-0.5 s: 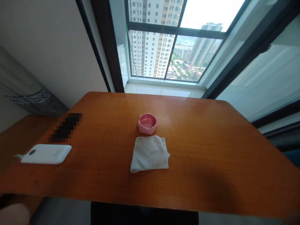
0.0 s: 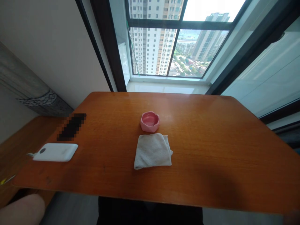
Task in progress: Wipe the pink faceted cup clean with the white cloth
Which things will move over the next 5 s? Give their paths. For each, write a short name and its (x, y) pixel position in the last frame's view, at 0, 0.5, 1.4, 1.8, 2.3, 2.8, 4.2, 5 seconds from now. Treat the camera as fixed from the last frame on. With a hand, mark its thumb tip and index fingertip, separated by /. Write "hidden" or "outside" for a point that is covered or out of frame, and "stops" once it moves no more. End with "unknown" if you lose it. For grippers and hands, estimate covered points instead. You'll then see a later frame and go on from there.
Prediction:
pink faceted cup: (150, 122) (150, 122) (203, 115) (208, 116) stops
white cloth: (153, 151) (153, 151) (153, 151) (153, 151) (151, 154) (241, 159) (240, 153) (240, 153)

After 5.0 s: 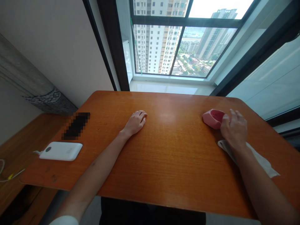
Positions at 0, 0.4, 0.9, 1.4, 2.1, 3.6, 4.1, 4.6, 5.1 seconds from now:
pink faceted cup: (215, 119) (211, 117) (211, 118) (204, 117) (152, 122) stops
white cloth: (251, 157) (251, 157) (251, 157) (251, 157) (251, 157) (152, 150) (154, 150) stops
right hand: (224, 115)/(229, 110) (210, 114)/(213, 109) (211, 115)/(214, 109) (201, 114)/(204, 109) (152, 124)/(151, 111) (147, 154)/(138, 144) (170, 122)/(171, 114) stops

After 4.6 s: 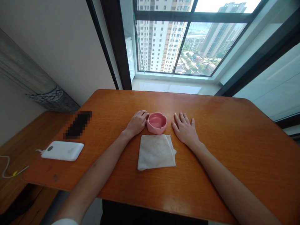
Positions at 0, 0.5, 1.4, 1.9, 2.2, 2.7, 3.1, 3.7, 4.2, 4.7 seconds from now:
white cloth: (157, 152) (157, 152) (156, 151) (153, 182) (168, 156) (153, 123) (165, 115) (155, 124) (163, 121) (171, 119)
left hand: (146, 117)/(150, 116) (146, 117)/(150, 116) (146, 118)/(150, 117) (146, 117)/(150, 117) (146, 117)/(150, 117) (146, 119)/(148, 116) (146, 118)/(150, 117) (147, 118)/(150, 117) (147, 117)/(152, 113) (162, 140)/(164, 116)
right hand: (174, 123)/(175, 115) (174, 123)/(175, 115) (143, 163)/(134, 153) (144, 206)/(139, 172) (171, 155)/(163, 152) (152, 130)/(146, 114) (166, 120)/(166, 104) (149, 131)/(150, 121) (154, 124)/(159, 128) (168, 114)/(165, 124)

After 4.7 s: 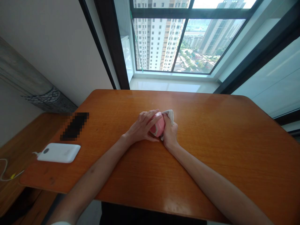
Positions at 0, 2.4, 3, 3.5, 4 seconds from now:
white cloth: (169, 118) (164, 123) hidden hidden (166, 120)

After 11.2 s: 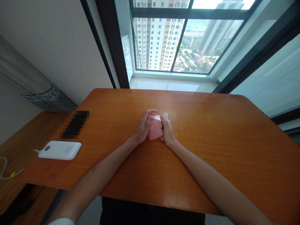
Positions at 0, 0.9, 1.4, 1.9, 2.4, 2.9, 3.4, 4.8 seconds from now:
left hand: (152, 117)/(156, 114) (152, 112)/(156, 117) (157, 128)/(160, 119) (151, 112)/(156, 118) (158, 131)/(161, 120) (153, 114)/(157, 117) (158, 129)/(160, 119) (159, 125)/(159, 117)

